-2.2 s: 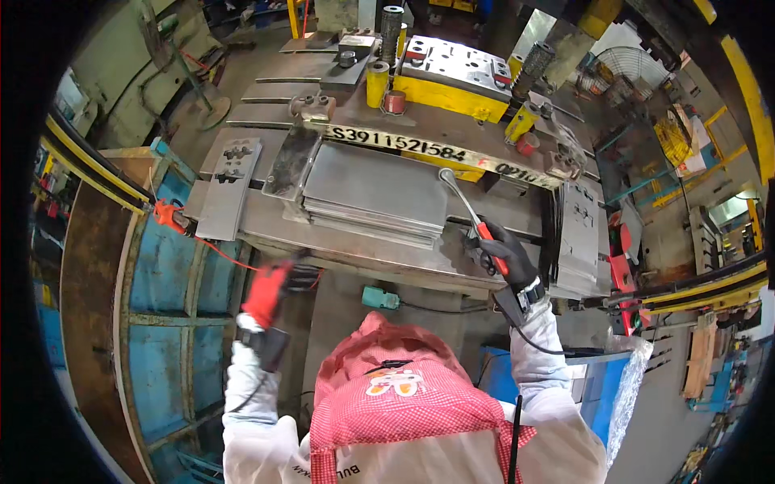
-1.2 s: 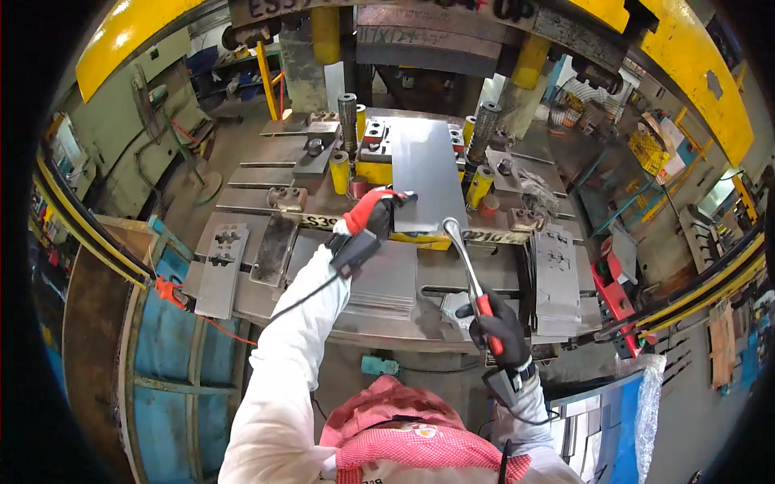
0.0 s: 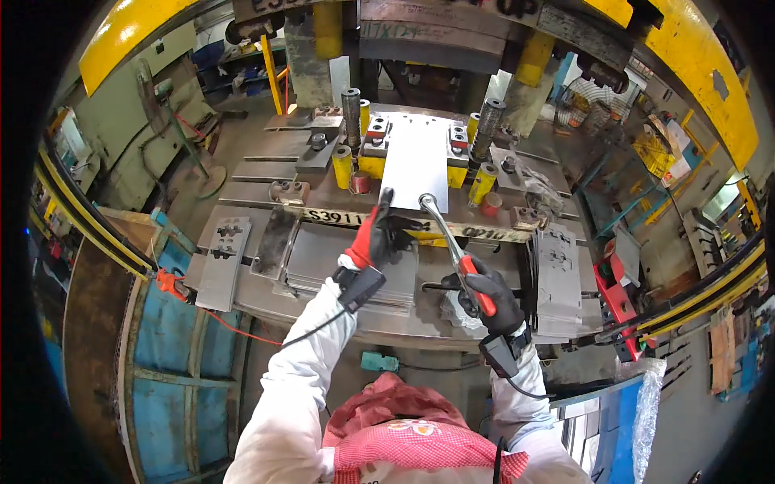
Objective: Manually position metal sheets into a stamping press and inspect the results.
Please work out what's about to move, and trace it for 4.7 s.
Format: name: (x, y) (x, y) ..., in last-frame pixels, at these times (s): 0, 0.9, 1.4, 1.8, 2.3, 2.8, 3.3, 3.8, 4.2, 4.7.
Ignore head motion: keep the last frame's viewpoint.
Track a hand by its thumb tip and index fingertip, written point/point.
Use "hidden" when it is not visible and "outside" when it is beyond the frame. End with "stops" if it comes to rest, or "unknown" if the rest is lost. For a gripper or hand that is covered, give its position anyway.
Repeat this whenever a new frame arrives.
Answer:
red-handled magnetic pickup tool: (459, 254) (509, 348) (508, 382) (509, 379) (503, 372) (502, 373) (507, 364) (468, 190) (481, 182) (489, 358)
rectangular steel sheet: (415, 162) (419, 160) (421, 162) (422, 165) (420, 165) (422, 181) (432, 168) (414, 167) (415, 170) (425, 165)
small notched steel blank: hidden hidden hidden hidden hidden hidden hidden hidden (438, 113) (466, 305)
left hand: (382, 200)/(400, 193) (394, 188)/(412, 193) (393, 185)/(406, 188) (392, 186)/(410, 187) (393, 186)/(406, 188) (392, 186)/(409, 188) (391, 186)/(407, 190) (391, 187)/(412, 192) stops
right hand: (473, 278)/(457, 258) (517, 373)/(503, 360) (517, 401)/(507, 395) (519, 398)/(509, 390) (513, 392)/(502, 385) (510, 394)/(501, 385) (515, 388)/(502, 376) (481, 219)/(472, 197) (478, 208)/(474, 187) (488, 378)/(489, 361)

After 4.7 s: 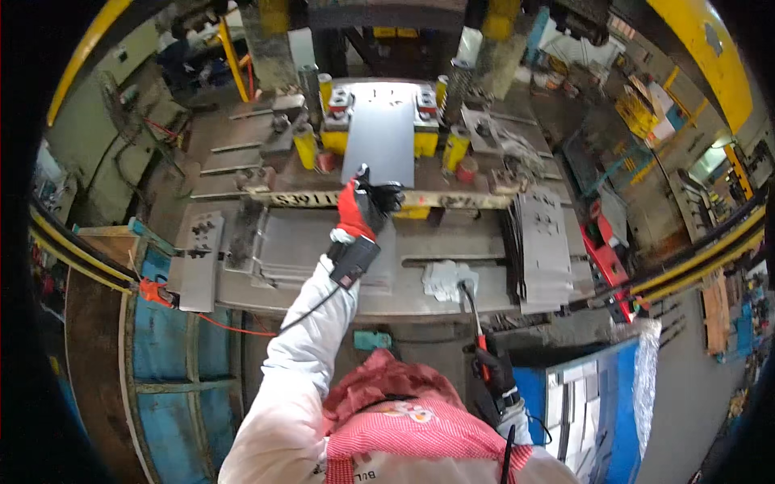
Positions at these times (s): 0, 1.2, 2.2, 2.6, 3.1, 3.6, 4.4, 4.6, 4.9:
red-handled magnetic pickup tool: (478, 332) (491, 339) (489, 342) (482, 345) (481, 348) (481, 346) (429, 341) (428, 349) (427, 353)
rectangular steel sheet: (380, 134) (378, 118) stops
left hand: (358, 168)/(375, 169) (255, 272)/(239, 266) (274, 311)/(264, 287) (275, 312)/(264, 288) (277, 309)/(264, 288) (272, 311)/(262, 289) (281, 309)/(268, 287) stops
right hand: (480, 352)/(479, 334) (494, 362)/(487, 349) (497, 364)/(488, 355) (490, 367)/(481, 358) (488, 372)/(479, 358) (488, 370)/(478, 355) (445, 370)/(430, 342) (446, 377)/(430, 352) (444, 380)/(430, 351)

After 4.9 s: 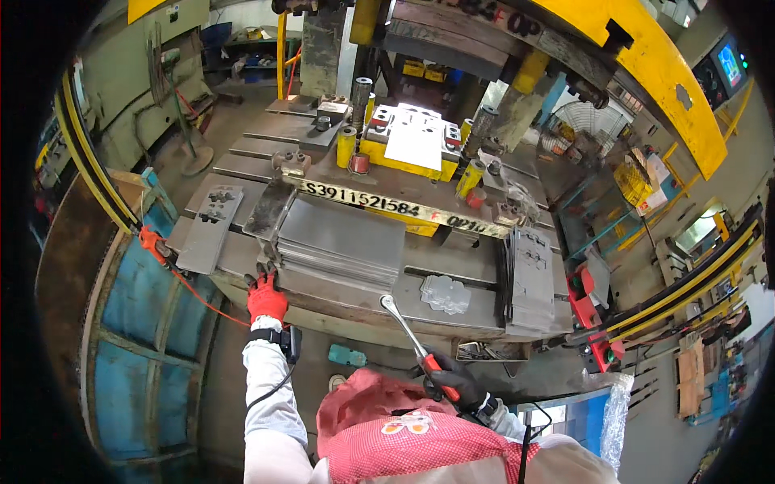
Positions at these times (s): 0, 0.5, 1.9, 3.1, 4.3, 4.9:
red-handled magnetic pickup tool: (420, 348) (415, 347) (383, 342) (449, 315) (471, 172) (432, 132)
rectangular steel sheet: (415, 137) (415, 137) (415, 137) (415, 137) (274, 242) (258, 272)
left hand: (280, 294)/(271, 269) (283, 294)/(274, 271) (283, 308)/(273, 277) (353, 218)/(360, 214) (253, 309)/(252, 299) (237, 341)/(243, 345)
right hand: (433, 375)/(421, 349) (429, 373)/(416, 356) (394, 365)/(389, 356) (452, 355)/(439, 337) (474, 204)/(491, 169) (442, 135)/(427, 123)

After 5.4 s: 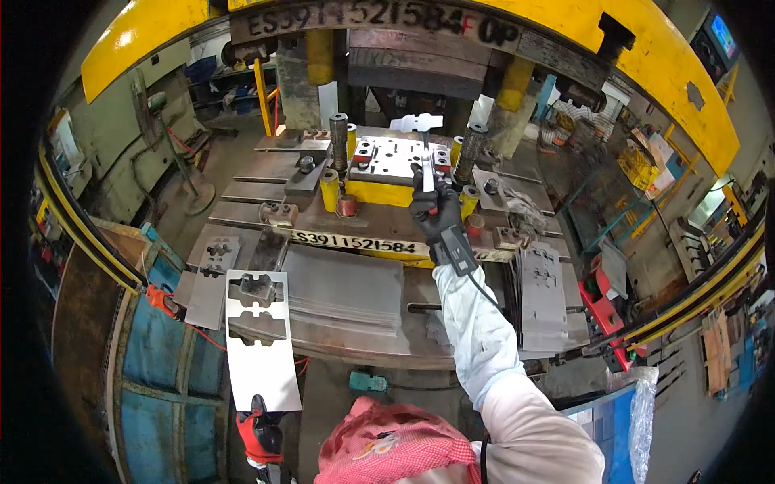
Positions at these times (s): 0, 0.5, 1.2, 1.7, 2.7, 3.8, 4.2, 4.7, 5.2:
red-handled magnetic pickup tool: (429, 172) (464, 288) (465, 362) (457, 366) (470, 367) (487, 348) (433, 370) (440, 366) (442, 214)
rectangular steel sheet: (260, 339) (268, 332) (297, 316) (298, 320) (328, 303) (355, 338) (361, 346) (389, 326) (403, 192)
small notched steel blank: (415, 122) (439, 232) (471, 321) (455, 326) stops
left hand: (252, 402)/(259, 403) (260, 397)/(252, 385) (272, 391)/(271, 375) (271, 390)/(272, 392) (292, 358)/(292, 348) (304, 289)/(311, 268) (346, 279)/(356, 267) (355, 215)/(386, 231) (376, 231)/(405, 234)
right hand: (436, 177)/(420, 166) (487, 308)/(459, 292) (457, 400)/(472, 369) (446, 398)/(448, 387) (457, 387)/(453, 386) (476, 384)/(479, 356) (448, 404)/(446, 367) (438, 406)/(434, 376) (439, 228)/(432, 224)

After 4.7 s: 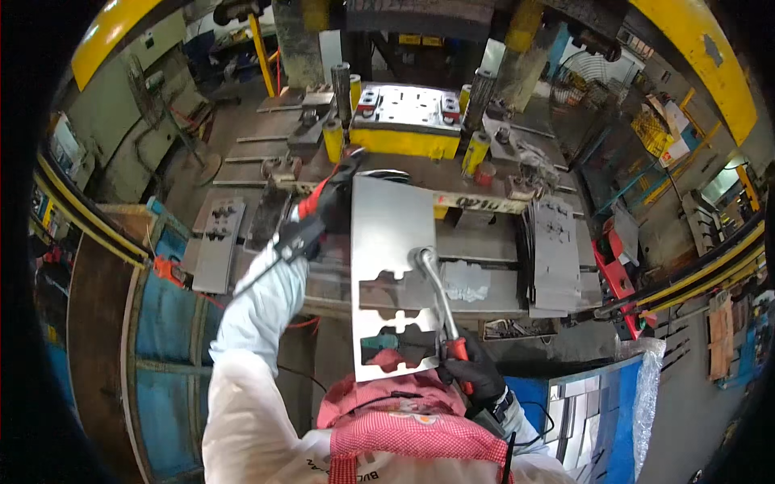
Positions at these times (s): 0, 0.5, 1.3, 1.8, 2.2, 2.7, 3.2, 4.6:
red-handled magnetic pickup tool: (448, 319) (449, 160) (449, 143) (485, 340) (495, 347) (496, 349) (494, 352) (491, 355)
rectangular steel sheet: (395, 276) (407, 138) (405, 131) stops
left hand: (357, 162)/(391, 178) (380, 178)/(411, 180) (392, 167)/(416, 166) (389, 166)/(412, 167) (387, 165)/(408, 165) stops
right hand: (446, 363)/(442, 330) (446, 174)/(439, 171) (449, 166)/(443, 162) (484, 362)/(476, 360) (495, 372)/(487, 369) stops

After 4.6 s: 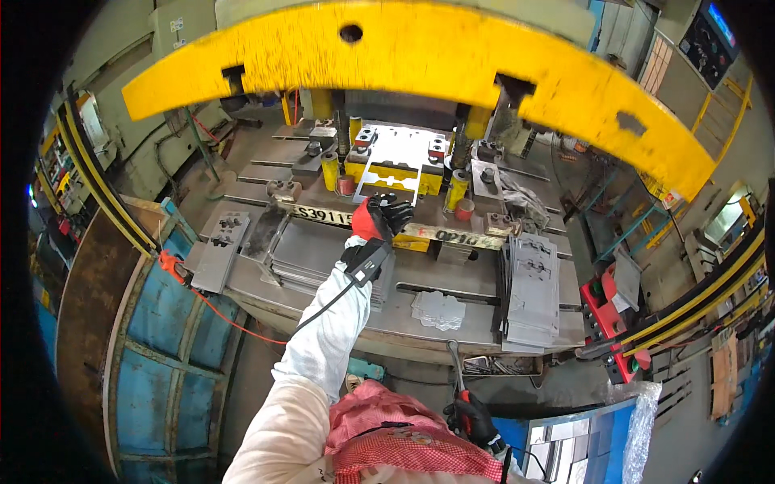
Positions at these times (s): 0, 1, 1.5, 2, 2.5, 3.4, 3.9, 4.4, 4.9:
red-handled magnetic pickup tool: (461, 385) (465, 375) (437, 171) (467, 342) (463, 353) (400, 334) (388, 348) (413, 281) (420, 360)
rectangular steel sheet: (392, 166) (394, 167) (403, 173) (383, 183) (259, 254) (65, 337) hidden hidden hidden
rectangular steel sheet: (310, 246) (310, 246) (310, 246) (310, 246) (310, 246) (310, 246) (310, 246) (310, 246) (324, 280)
small notched steel blank: hidden hidden (407, 140) (444, 281) (427, 306) stops
left hand: (376, 194)/(393, 195) (373, 193)/(395, 199) (380, 208)/(399, 210) (365, 222)/(369, 218) (219, 312)/(221, 289) (97, 380)/(100, 382) (260, 347)/(263, 342) (289, 342)/(298, 337) (348, 334)/(346, 315)
right hand: (460, 402)/(455, 398) (462, 396)/(458, 390) (426, 178)/(425, 180) (456, 362)/(467, 340) (458, 373)/(464, 356) (378, 351)/(382, 327) (391, 379)/(394, 349) (413, 297)/(411, 291) (419, 389)/(426, 356)

